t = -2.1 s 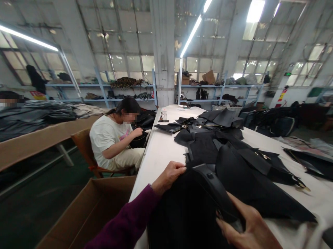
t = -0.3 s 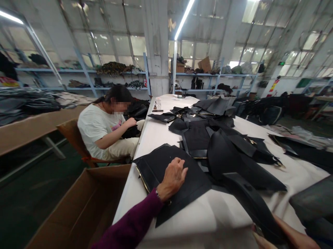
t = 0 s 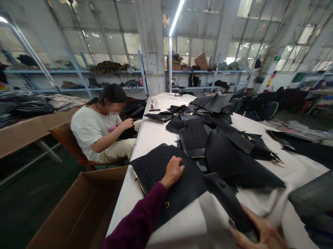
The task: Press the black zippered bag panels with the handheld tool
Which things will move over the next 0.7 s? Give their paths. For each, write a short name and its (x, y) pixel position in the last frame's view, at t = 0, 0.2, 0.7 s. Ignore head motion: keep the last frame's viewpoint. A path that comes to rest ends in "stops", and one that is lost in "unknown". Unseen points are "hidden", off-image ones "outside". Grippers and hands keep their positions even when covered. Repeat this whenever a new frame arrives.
black handheld pressing tool: hidden (213, 191) (194, 177)

